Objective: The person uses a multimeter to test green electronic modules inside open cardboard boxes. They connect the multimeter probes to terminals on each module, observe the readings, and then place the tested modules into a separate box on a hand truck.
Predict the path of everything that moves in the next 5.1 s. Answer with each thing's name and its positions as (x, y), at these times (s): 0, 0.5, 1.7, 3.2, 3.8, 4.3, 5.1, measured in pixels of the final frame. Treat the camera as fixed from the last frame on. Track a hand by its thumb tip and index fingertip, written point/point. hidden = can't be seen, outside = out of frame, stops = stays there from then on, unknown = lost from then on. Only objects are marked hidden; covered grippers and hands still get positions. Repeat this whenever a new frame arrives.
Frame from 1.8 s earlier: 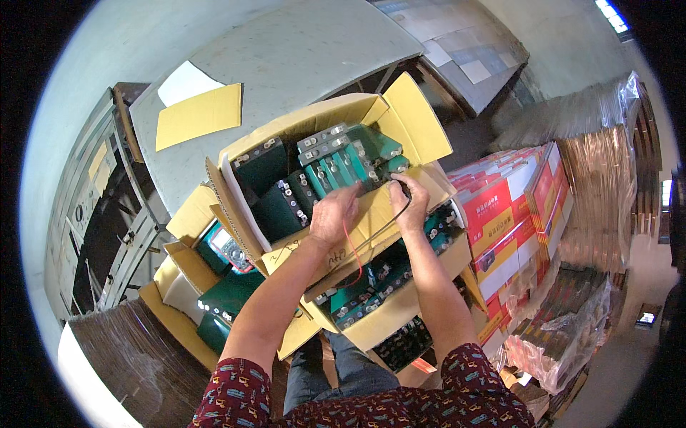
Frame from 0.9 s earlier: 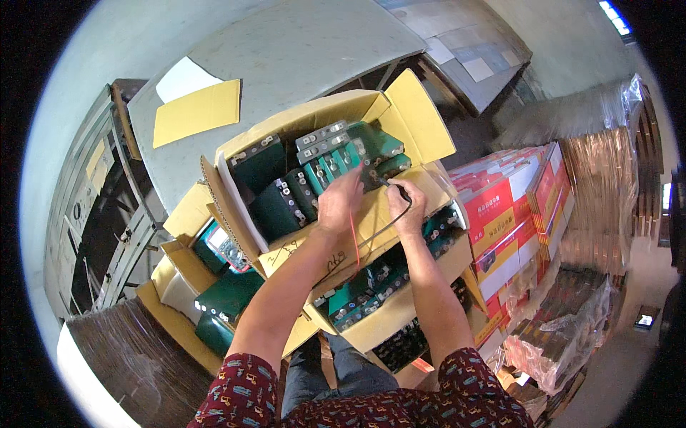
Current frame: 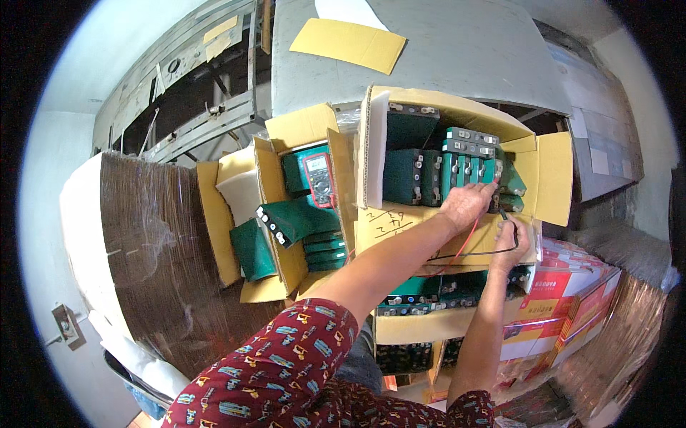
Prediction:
red multimeter probe: (493, 184) (494, 184) (497, 213) (494, 210) (505, 202) (507, 198) (507, 197)
black multimeter probe: (506, 218) (507, 218) (532, 221) (518, 211) stops
left hand: (484, 202)/(493, 182) (483, 203)/(492, 181) (496, 220)/(498, 211) (492, 214)/(497, 204) (500, 211)/(504, 200) (505, 202)/(509, 196) (503, 205)/(507, 197)
right hand: (509, 222)/(507, 216) (510, 221)/(508, 215) (528, 212)/(528, 216) (513, 206)/(514, 201) stops

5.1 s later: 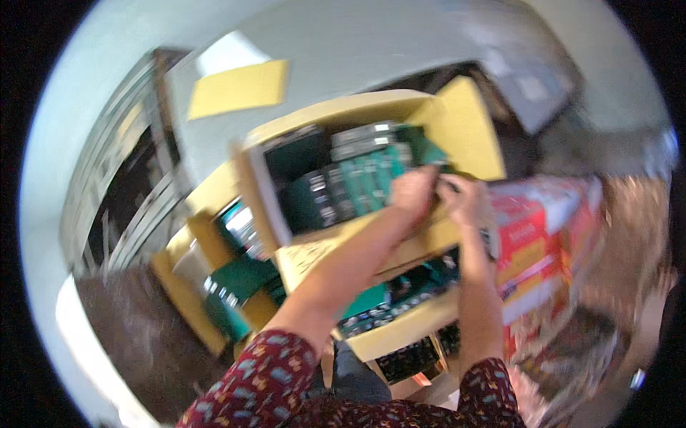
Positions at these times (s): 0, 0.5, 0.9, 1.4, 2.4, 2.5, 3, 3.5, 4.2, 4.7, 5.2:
red multimeter probe: (432, 174) (436, 173) (434, 174) (437, 174) (425, 194) (425, 195) (419, 193) (420, 198) (422, 190) (432, 188) (427, 185)
black multimeter probe: (449, 184) (456, 180) (456, 181) (457, 183) (471, 182) (471, 182) (465, 182) (459, 182) (464, 181) stops
left hand: (431, 184)/(433, 174) (437, 185)/(436, 177) (437, 184)/(435, 177) (435, 185)/(435, 176) (423, 206)/(423, 194) (423, 206)/(423, 194) (419, 196)/(418, 191) (422, 202)/(421, 194) (422, 195)/(419, 193) (424, 200)/(423, 197) (426, 201)/(424, 196)
right hand: (443, 185)/(445, 177) (450, 181)/(450, 176) (450, 180)/(450, 176) (450, 182)/(449, 176) (466, 179)/(466, 172) (466, 178)/(467, 171) (465, 175)/(463, 181) (460, 175)/(459, 183) (459, 175)/(458, 184) (464, 175)/(463, 180) (464, 173)/(462, 178)

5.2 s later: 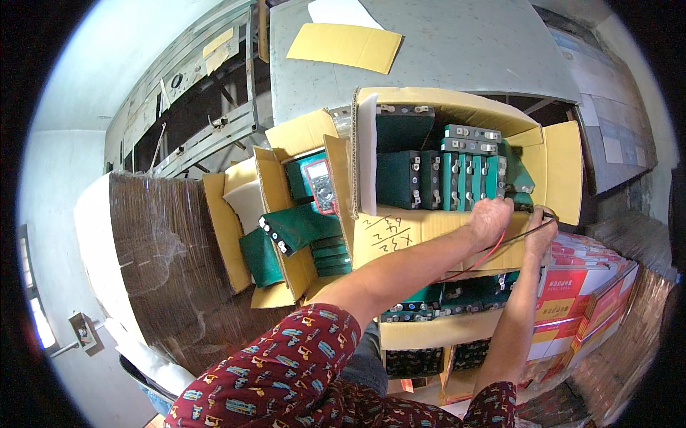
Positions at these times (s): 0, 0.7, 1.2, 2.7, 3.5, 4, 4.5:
red multimeter probe: (506, 203) (506, 206) (465, 198) (469, 227) (466, 231) (460, 207) (457, 193)
black multimeter probe: (539, 212) (546, 214) (457, 203) (457, 233) (456, 231) (449, 214) (448, 191)
green battery module: (521, 199) (521, 199) (521, 199) hidden (526, 177) (555, 356) (407, 402)
left hand: (500, 218)/(500, 213) (503, 209)/(502, 205) (471, 212)/(476, 208) (468, 246)/(468, 238) (463, 238)/(469, 228) (461, 219)/(459, 211) (461, 201)/(461, 193)
right hand: (539, 206)/(534, 209) (539, 207)/(540, 204) (516, 213)/(516, 199) (512, 148)/(511, 154) (530, 159)/(539, 161) (546, 414)/(567, 391) (403, 419)/(412, 414)

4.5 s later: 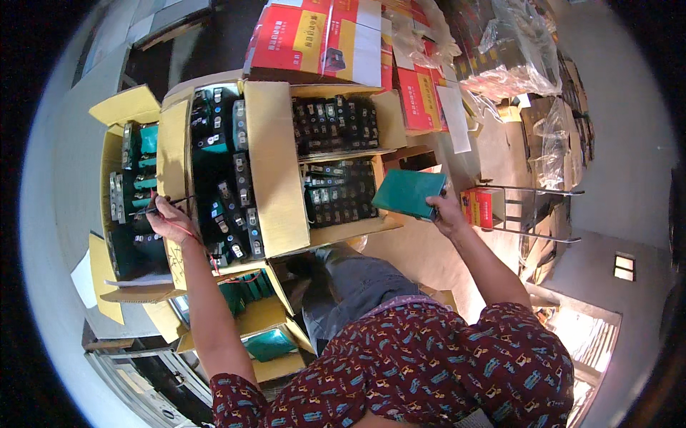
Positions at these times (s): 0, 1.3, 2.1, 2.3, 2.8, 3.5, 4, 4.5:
red multimeter probe: (154, 201) (156, 205) (142, 221) (116, 233) (130, 216) (129, 215) (128, 222) (124, 213)
black multimeter probe: (153, 210) (157, 215) (148, 214) (108, 169) (132, 164) (138, 183) stops
green battery module: (408, 194) (341, 32) stops
left hand: (157, 198)/(157, 194) (159, 208)/(157, 202) (142, 224)/(141, 213) (123, 231)/(117, 230) (139, 216)/(130, 216) (141, 221)/(129, 219) (138, 225)/(131, 224) (135, 218)/(124, 213)
right hand: (428, 199)/(426, 186) (350, 108)/(352, 102) (155, 213)/(143, 206) (111, 169)/(98, 163) (126, 173)/(125, 169) (135, 186)/(132, 184) (137, 197)/(133, 193) (137, 195)/(132, 193)

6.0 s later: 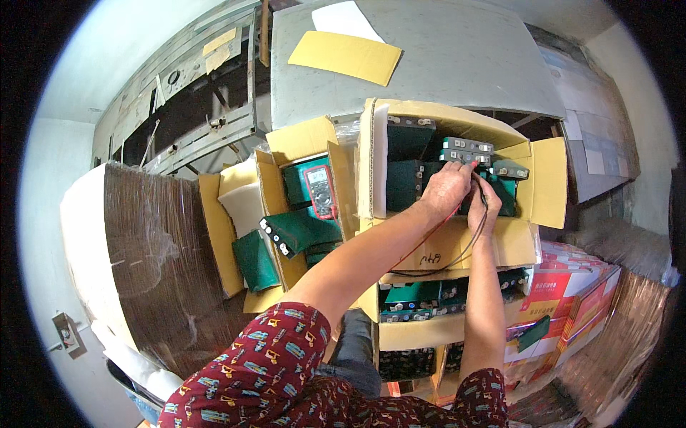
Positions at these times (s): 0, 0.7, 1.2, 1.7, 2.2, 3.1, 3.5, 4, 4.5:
red multimeter probe: (472, 167) (469, 165) (451, 154) (452, 149) (453, 149) (473, 154) (474, 155) stops
left hand: (465, 182)/(471, 164) (461, 179)/(468, 166) (444, 169)/(453, 152) (442, 165)/(449, 152) (443, 162)/(451, 149) (465, 166)/(476, 153) (469, 167)/(476, 153) (472, 169)/(475, 154) (471, 174)/(475, 157)

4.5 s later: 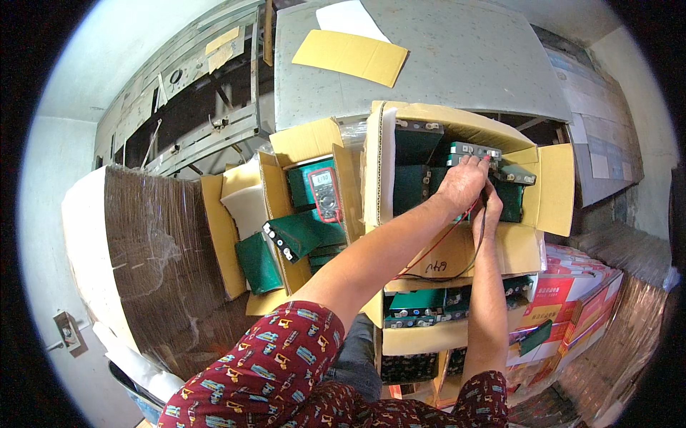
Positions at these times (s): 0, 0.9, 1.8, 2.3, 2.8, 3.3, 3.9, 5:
red multimeter probe: (486, 160) (390, 133) (396, 134) (402, 135) (403, 133) (396, 134) (366, 180) (305, 207)
black multimeter probe: (487, 190) (461, 178) (439, 158) (445, 154) (446, 154) (433, 163) (363, 206) (321, 216)
green battery module: (473, 160) (473, 160) (473, 160) (473, 160) (473, 160) (473, 160) (475, 148) (518, 328)
left hand: (478, 179)/(482, 162) (384, 150)/(389, 132) (390, 151)/(393, 136) (397, 160)/(397, 141) (399, 158)/(398, 147) (396, 150)/(397, 135) (360, 206)/(367, 193) (323, 205)/(317, 197)
right hand: (490, 182)/(479, 171) (457, 180)/(462, 165) (434, 156)/(438, 144) (441, 157)/(443, 145) (442, 156)/(445, 143) (424, 161)/(427, 149) (465, 171)/(465, 154) (508, 380)/(539, 370)

